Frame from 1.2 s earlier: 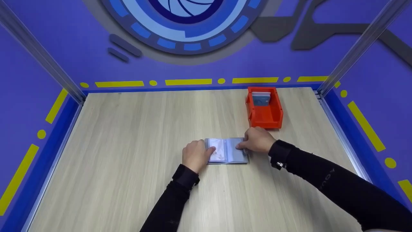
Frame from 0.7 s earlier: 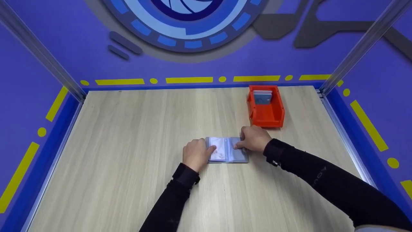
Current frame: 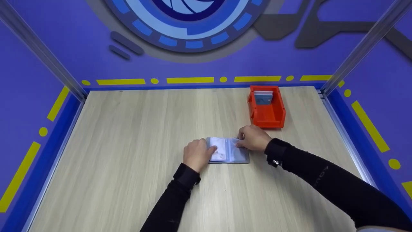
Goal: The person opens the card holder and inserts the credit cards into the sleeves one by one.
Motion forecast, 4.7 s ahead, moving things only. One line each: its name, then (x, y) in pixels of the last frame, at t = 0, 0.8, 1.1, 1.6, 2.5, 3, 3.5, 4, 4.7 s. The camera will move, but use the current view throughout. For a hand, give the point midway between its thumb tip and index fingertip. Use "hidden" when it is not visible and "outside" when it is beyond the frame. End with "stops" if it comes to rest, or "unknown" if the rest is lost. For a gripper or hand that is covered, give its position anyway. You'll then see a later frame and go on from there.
gray card holder: (227, 150) (227, 150) (228, 150) (228, 150) (227, 149) (221, 150) stops
left hand: (213, 151) (213, 151) (213, 151) (214, 151) (214, 152) (214, 151) (207, 150) (205, 146) (212, 152)
right hand: (240, 146) (242, 144) (243, 144) (245, 147) (248, 145) (230, 140) (219, 145) (223, 152) (228, 150)

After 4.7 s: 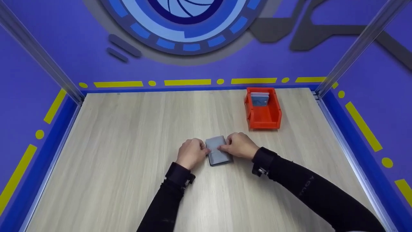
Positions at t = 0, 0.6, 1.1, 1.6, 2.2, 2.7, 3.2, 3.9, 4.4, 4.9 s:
gray card holder: (218, 151) (218, 151) (219, 149) (228, 131) (219, 133) (217, 142) (221, 149) stops
right hand: (226, 151) (226, 151) (226, 146) (234, 135) (225, 137) (217, 152) (232, 151) (234, 153) (235, 156) (241, 148)

